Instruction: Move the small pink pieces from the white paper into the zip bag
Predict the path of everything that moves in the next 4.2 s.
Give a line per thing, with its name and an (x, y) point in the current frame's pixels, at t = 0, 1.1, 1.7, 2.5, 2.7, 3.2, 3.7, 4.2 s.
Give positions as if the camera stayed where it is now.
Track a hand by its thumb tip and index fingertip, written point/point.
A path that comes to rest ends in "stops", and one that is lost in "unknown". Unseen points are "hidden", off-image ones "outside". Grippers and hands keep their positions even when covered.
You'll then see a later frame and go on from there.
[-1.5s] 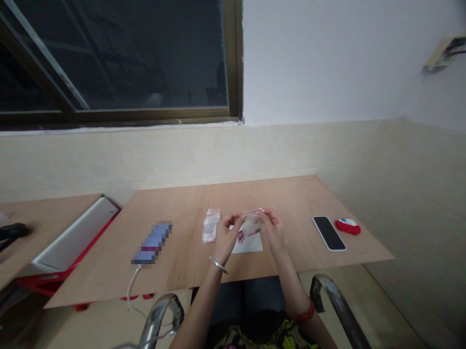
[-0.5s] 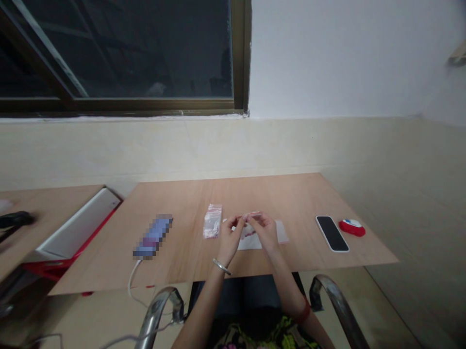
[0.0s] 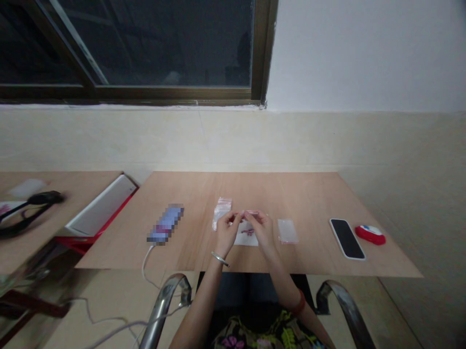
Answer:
small clear zip bag: (248, 220) (222, 225) hidden hidden hidden hidden hidden hidden
small clear zip bag: (288, 231) (288, 231) (287, 224) (290, 226) (287, 227) (279, 230) (275, 227) (270, 224)
left hand: (243, 214)/(245, 218) (216, 222)/(214, 212) (284, 242)/(291, 233) (288, 228)/(292, 223) (285, 229)/(288, 223) (278, 225)/(275, 232) (272, 223)/(272, 230) (264, 219)/(265, 224)
right hand: (248, 214)/(245, 213) (230, 228)/(237, 217) (284, 236)/(283, 225) (291, 223)/(287, 226) (289, 223)/(283, 226) (281, 224)/(276, 232) (274, 223)/(270, 230) (271, 228)/(270, 237)

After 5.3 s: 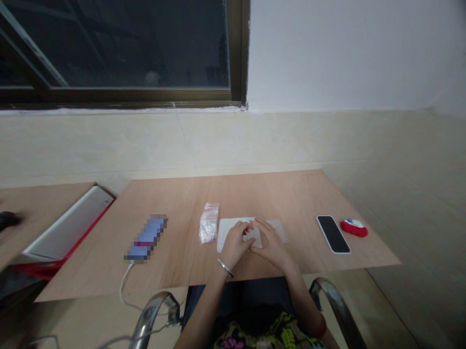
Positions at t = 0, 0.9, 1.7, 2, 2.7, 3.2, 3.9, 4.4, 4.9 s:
small clear zip bag: (256, 235) (268, 226) (259, 229) stops
left hand: (252, 239)/(254, 231) (239, 238)/(238, 240) (242, 226)/(243, 220) (239, 235)/(237, 235) (238, 222)/(238, 223) (235, 225)/(239, 220) (234, 230)/(237, 230) (232, 229)/(236, 226) (234, 228)/(237, 225)
right hand: (251, 247)/(251, 223) (261, 228)/(269, 216) (252, 234)/(259, 222) (255, 231)/(264, 220) (252, 235)/(258, 222) stops

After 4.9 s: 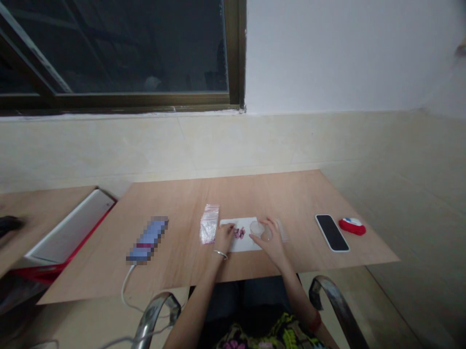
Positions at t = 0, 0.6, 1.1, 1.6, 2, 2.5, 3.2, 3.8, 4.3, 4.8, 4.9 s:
small clear zip bag: (260, 230) (258, 227) (263, 228) (260, 228) (258, 227) (266, 224) (252, 231) (249, 229) (249, 230) (246, 235) (247, 236)
left hand: (234, 229)/(237, 226) (246, 218)/(248, 214) (244, 227)/(244, 227) (245, 214)/(244, 207) (241, 217)/(242, 208) unknown
right hand: (253, 234)/(259, 222) (253, 231)/(259, 219) (256, 231)/(263, 220) (254, 233)/(261, 221) (251, 231)/(259, 219) (257, 226)/(267, 216) (246, 235)/(253, 223) (243, 235)/(250, 223) (243, 234)/(249, 221) (238, 241)/(242, 228) (239, 240)/(243, 228)

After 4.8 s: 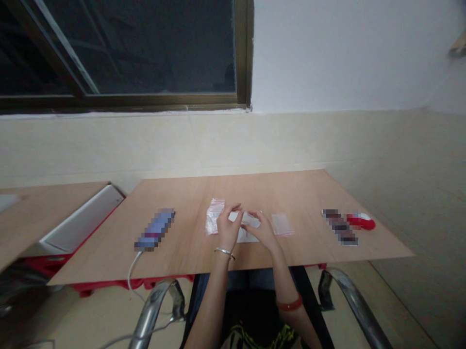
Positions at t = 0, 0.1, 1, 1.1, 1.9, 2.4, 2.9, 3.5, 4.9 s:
left hand: (242, 211)/(241, 206) (245, 214)/(245, 208) (245, 222)/(248, 220) (245, 221)/(247, 218) (250, 210)/(248, 206) (252, 216)/(253, 218) (244, 211)/(242, 207) (246, 213)/(247, 214) (250, 214)/(252, 214)
right hand: (244, 225)/(248, 214) (245, 225)/(248, 214) (251, 221)/(256, 212) (252, 221)/(257, 212) (251, 221)/(255, 212) (251, 222)/(256, 209) (260, 212)/(257, 213) (262, 211)/(260, 212) (255, 213)/(253, 213)

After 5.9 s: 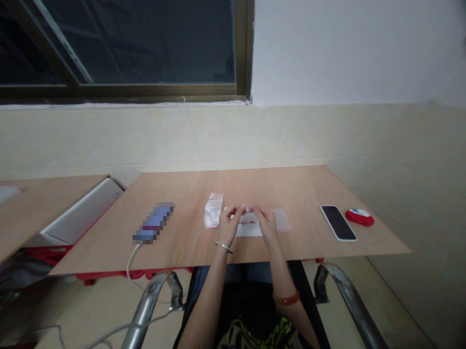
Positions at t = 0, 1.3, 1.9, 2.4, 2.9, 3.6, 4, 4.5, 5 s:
small clear zip bag: (248, 216) (213, 220) (212, 220) hidden hidden hidden hidden hidden hidden
small clear zip bag: hidden (279, 220) (279, 220) (279, 220) (276, 219) (260, 215) (255, 213) stops
left hand: (243, 208)/(245, 212) (209, 224)/(208, 219) (209, 223)/(209, 216) (261, 224)/(263, 215) (275, 233)/(281, 231) (254, 212)/(255, 210) (251, 213)/(253, 209) (251, 214)/(252, 217) (243, 216)/(251, 213)
right hand: (254, 208)/(248, 211) (219, 227)/(215, 226) (217, 228)/(214, 223) (283, 216)/(283, 209) unknown

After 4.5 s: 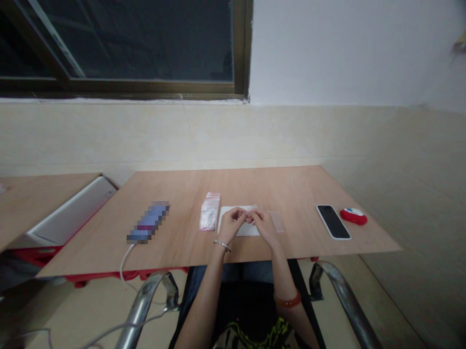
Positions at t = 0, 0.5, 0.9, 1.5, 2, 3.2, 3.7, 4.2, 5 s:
small clear zip bag: (249, 214) (249, 211) (247, 218) (248, 218) (249, 217) (249, 217) (253, 214) (258, 208) (250, 214)
left hand: (248, 213)/(249, 217) (240, 216)/(248, 213) (243, 222)/(246, 211) (248, 220)/(248, 220) (245, 216)/(246, 216) (245, 213)/(240, 210) (235, 211)/(234, 210) (237, 222)/(239, 218) (236, 212)/(239, 205)
right hand: (252, 213)/(248, 220) (248, 216)/(247, 223) (245, 227)/(243, 206) (243, 224)/(242, 212) (242, 222)/(242, 211) (241, 223)/(242, 209) (246, 219)/(251, 207) (251, 210)/(253, 202) (244, 217)/(248, 207)

